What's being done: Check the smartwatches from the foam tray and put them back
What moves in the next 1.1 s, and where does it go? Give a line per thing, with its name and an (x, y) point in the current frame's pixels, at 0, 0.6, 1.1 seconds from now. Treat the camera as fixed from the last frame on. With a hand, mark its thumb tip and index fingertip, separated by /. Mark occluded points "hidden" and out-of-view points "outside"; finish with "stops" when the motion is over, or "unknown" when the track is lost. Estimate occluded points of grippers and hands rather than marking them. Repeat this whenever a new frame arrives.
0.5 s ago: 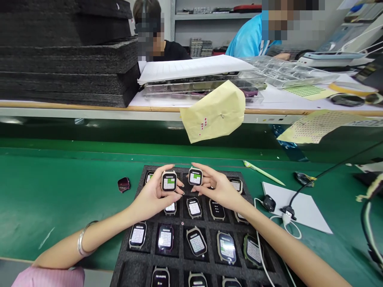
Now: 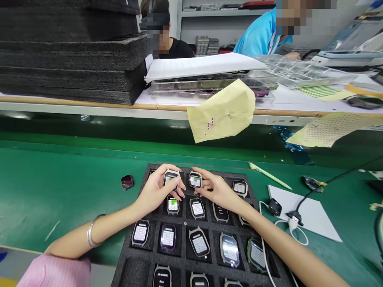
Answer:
left hand: (181, 178)/(180, 171) (183, 192)/(179, 164) (183, 181)/(180, 164)
right hand: (197, 189)/(191, 168) (196, 190)/(191, 174) (200, 191)/(195, 175)

